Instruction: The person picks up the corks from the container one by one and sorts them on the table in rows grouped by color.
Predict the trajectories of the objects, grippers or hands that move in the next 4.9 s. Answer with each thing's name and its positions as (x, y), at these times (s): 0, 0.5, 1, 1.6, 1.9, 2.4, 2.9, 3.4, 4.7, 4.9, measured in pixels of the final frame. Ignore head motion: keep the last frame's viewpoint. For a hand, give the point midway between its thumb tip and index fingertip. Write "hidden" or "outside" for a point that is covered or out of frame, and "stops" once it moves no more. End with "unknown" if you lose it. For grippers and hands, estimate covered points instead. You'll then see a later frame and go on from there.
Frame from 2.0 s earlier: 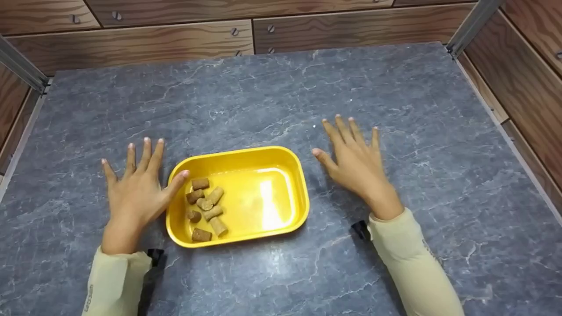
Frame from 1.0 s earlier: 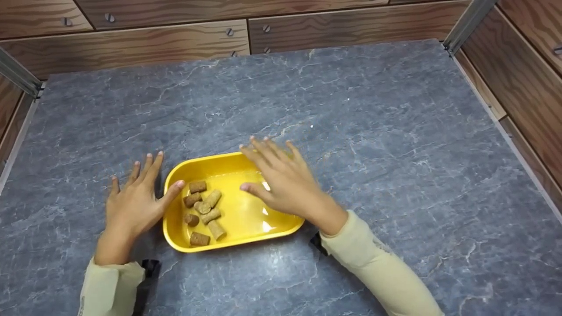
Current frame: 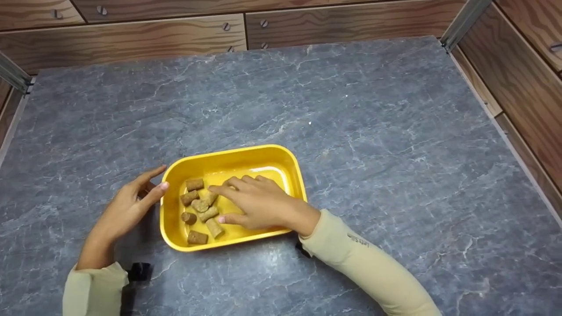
light tan cork: (214, 228) (214, 228) (214, 228) (217, 226) (217, 227) (220, 228) (221, 226) (225, 214) (316, 150) (325, 149)
left hand: (179, 179) (185, 186) (186, 189) (184, 189) (184, 190) (184, 189) (184, 189) (185, 189) (181, 192) (181, 192)
right hand: (223, 207) (222, 224) (224, 231) (230, 225) (230, 227) (232, 230) (233, 230) (234, 217) (322, 157) (331, 156)

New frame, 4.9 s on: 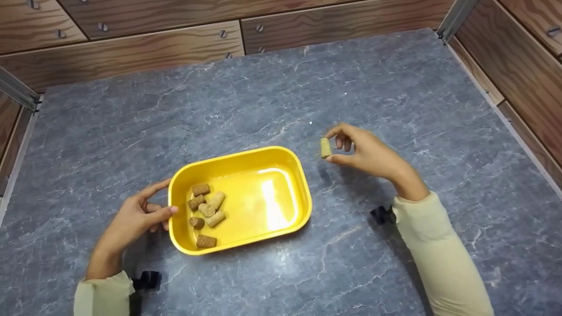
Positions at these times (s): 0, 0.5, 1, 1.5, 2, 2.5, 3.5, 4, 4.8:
light tan cork: (326, 147) (330, 153) (328, 157) stops
right hand: (333, 154) (338, 159) (335, 162) (333, 164) (335, 155) (312, 155) (241, 196) (230, 211) (232, 219)

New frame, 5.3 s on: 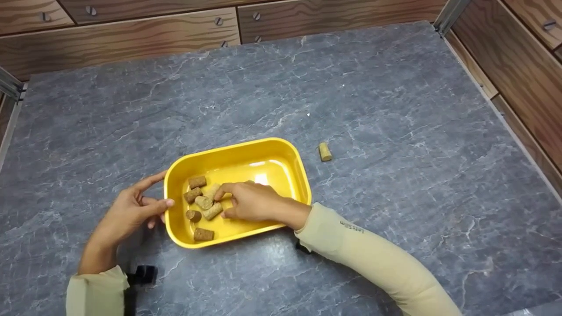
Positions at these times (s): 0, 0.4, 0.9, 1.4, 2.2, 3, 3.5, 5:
light tan cork: (212, 211) (212, 211) (218, 215) (249, 209) (248, 204) (246, 200) (262, 179) (342, 147)
right hand: (230, 212) (229, 212) (236, 214) (261, 205) (261, 212) (254, 208) (268, 185) (344, 150)

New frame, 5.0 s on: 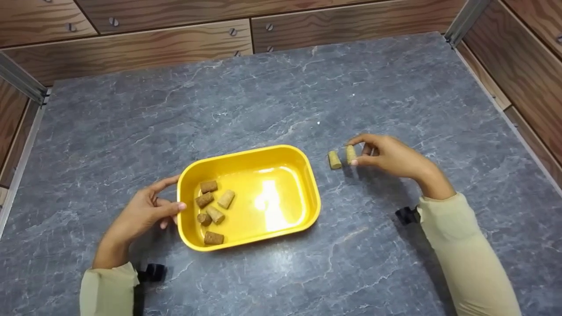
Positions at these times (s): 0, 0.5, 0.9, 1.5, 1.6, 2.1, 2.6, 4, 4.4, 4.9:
right hand: (354, 159) (357, 157) (358, 157) (356, 159) (357, 159) (358, 159) (352, 146) (265, 146) (242, 161) (234, 179)

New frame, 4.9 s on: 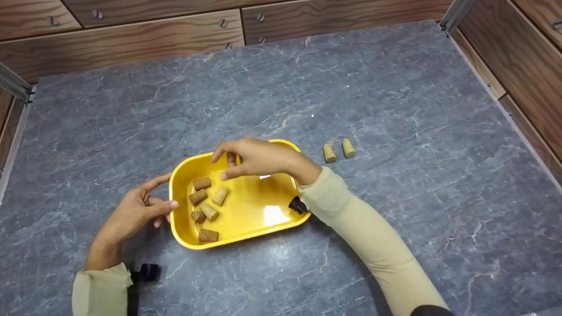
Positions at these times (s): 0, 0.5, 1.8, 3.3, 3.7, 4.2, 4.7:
light tan cork: (220, 195) (220, 195) (224, 197) (221, 197) (220, 197) (221, 182) (253, 142)
right hand: (228, 175) (228, 187) (236, 196) (235, 201) (235, 202) (234, 187) (267, 150)

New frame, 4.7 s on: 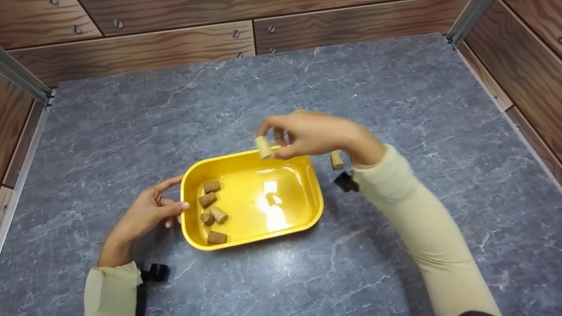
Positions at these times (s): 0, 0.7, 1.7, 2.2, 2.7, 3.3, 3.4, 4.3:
light tan cork: (263, 147) (357, 121) (383, 142) (376, 149) stops
right hand: (277, 154) (365, 130) (389, 148) (382, 154) (380, 153) (369, 133) (367, 128) (279, 148)

